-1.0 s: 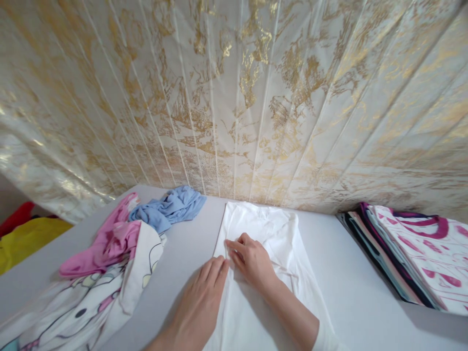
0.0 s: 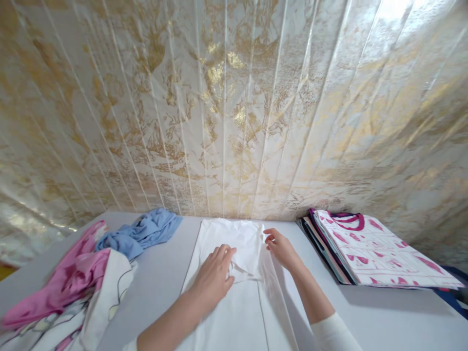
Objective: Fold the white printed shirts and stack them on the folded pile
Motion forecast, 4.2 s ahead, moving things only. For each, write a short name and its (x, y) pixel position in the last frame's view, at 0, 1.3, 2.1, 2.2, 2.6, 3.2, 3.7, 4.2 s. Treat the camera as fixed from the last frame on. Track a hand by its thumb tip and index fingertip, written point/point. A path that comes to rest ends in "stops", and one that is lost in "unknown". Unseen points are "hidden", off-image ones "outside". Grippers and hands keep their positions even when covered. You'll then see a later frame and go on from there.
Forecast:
left hand: (227, 274)/(237, 254) (228, 245)/(222, 225) (242, 276)/(256, 268) (246, 275)/(255, 269) (251, 270)/(255, 271) (252, 269)/(253, 274) (247, 294)/(252, 272) (259, 326)/(255, 280)
right hand: (268, 243)/(260, 234) (259, 223)/(252, 220) (265, 262)/(263, 250) (265, 264)/(264, 252) (265, 268)/(264, 256) (265, 278)/(254, 269) (264, 279)/(260, 279) (270, 288)/(254, 282)

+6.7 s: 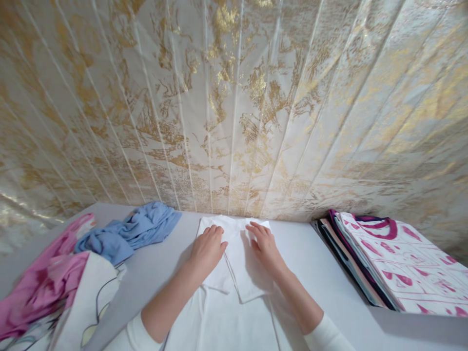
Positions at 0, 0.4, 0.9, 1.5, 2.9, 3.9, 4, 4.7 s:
left hand: (223, 243)/(223, 238) (225, 233)/(225, 235) (226, 229)/(229, 226) (227, 226)/(231, 225) (223, 237)/(223, 238) (263, 278)/(266, 278) (263, 279)/(266, 278) (271, 311)/(279, 293)
right hand: (257, 242)/(245, 229) (267, 223)/(264, 223) (267, 222)/(264, 223) (268, 220)/(261, 217) (269, 286)/(258, 286) (282, 288)/(270, 274) (280, 287)/(270, 276) (283, 291)/(268, 275)

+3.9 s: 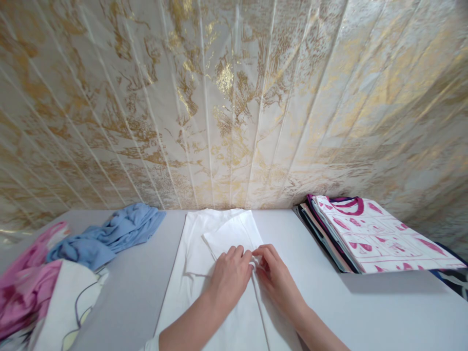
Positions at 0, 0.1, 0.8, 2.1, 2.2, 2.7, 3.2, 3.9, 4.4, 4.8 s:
white T-shirt: (223, 287) (223, 287) (223, 287) (222, 289) (221, 288) (222, 287) (222, 287) (225, 318) (226, 281) (227, 279)
left hand: (247, 264)/(250, 263) (247, 264)/(250, 263) (254, 291)/(261, 274) (259, 305)/(258, 278) (262, 307)/(257, 280) (250, 311)/(252, 283) (211, 296)/(214, 262) (210, 322)/(213, 280) (220, 245)/(211, 228) (222, 252)/(212, 230)
right hand: (264, 269)/(253, 259) (263, 269)/(252, 261) (265, 272)/(252, 260) (255, 252)/(242, 253) (248, 249)/(232, 248) (212, 251)/(205, 234) (218, 252)/(214, 230) (245, 267)/(241, 247) (244, 223)/(243, 220) (247, 220)/(246, 217)

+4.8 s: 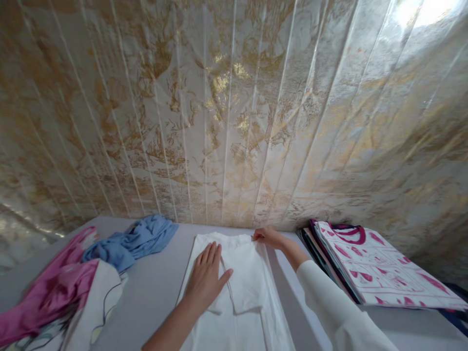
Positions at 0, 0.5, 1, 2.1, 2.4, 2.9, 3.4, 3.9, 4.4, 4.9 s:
white T-shirt: (231, 298) (231, 314) (231, 313) (229, 315) (229, 316) (228, 307) (228, 301) stops
left hand: (228, 270)/(220, 247) (225, 266)/(225, 251) (225, 249)/(225, 251) (231, 271)/(235, 264) (251, 298)/(256, 294) (243, 294)/(253, 289) (245, 296)/(257, 289) (251, 293)/(261, 294) (251, 297)/(259, 289) (250, 299)/(259, 281)
right hand: (252, 240)/(251, 237) (241, 264)/(243, 247) (260, 254)/(251, 244) (241, 266)/(240, 249) (256, 264)/(246, 247) (246, 265)/(243, 248) (263, 244)/(255, 233) (262, 238)/(255, 240) (256, 238)/(254, 241) (262, 236)/(254, 233)

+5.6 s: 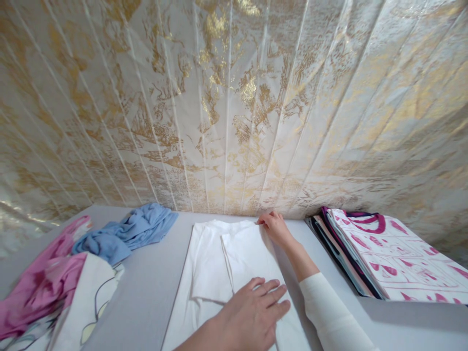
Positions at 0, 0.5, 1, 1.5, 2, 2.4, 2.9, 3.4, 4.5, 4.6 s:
white T-shirt: (233, 293) (231, 296) (231, 300) (231, 298) (231, 293) (231, 296) (232, 302) (231, 297) (230, 288) (229, 284)
left hand: (282, 325)/(291, 306) (257, 299)/(267, 291) (255, 284)/(261, 287) (262, 291)/(268, 295) (277, 324)/(268, 293) (280, 336)/(267, 297) (276, 347)/(264, 296) (284, 350)/(272, 296) (259, 314)/(272, 297) (261, 310)/(269, 296)
right hand: (267, 225)/(257, 227) (270, 249)/(262, 238) (275, 294)/(268, 280) (274, 295)/(266, 292) (271, 273)/(253, 262) (231, 257)/(226, 238) (241, 246)/(237, 238) (250, 250)/(238, 245) (242, 255)/(243, 234) (246, 247)/(244, 233)

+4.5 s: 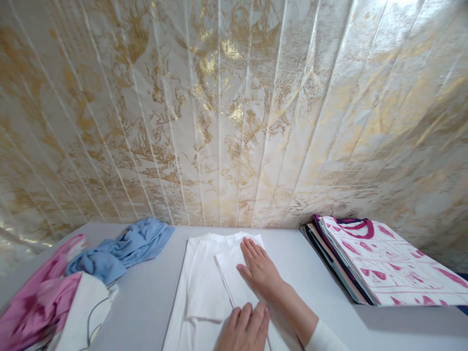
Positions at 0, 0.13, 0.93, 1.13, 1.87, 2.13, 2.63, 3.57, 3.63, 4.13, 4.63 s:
white T-shirt: (227, 302) (226, 298) (224, 296) (226, 299) (225, 300) (226, 296) (225, 298) (225, 295) (226, 294) (231, 314) (231, 314)
left hand: (257, 329)/(269, 310) (258, 324)/(266, 308) (271, 272)/(258, 248) (272, 272)/(258, 248) (271, 272)/(258, 248) (271, 272)/(258, 247) (270, 271)/(257, 247) (262, 270)/(256, 249) (249, 267)/(245, 246) (218, 251)/(216, 234) (221, 291)/(220, 265)
right hand: (239, 266)/(240, 245) (242, 259)/(240, 244) (255, 236)/(254, 235) (257, 235)/(255, 235) (254, 231)/(253, 233) (262, 228)/(256, 227) (253, 234)/(251, 236) (248, 241)/(240, 237) (245, 244)/(239, 239) (238, 248)/(238, 234) (233, 281)/(230, 256)

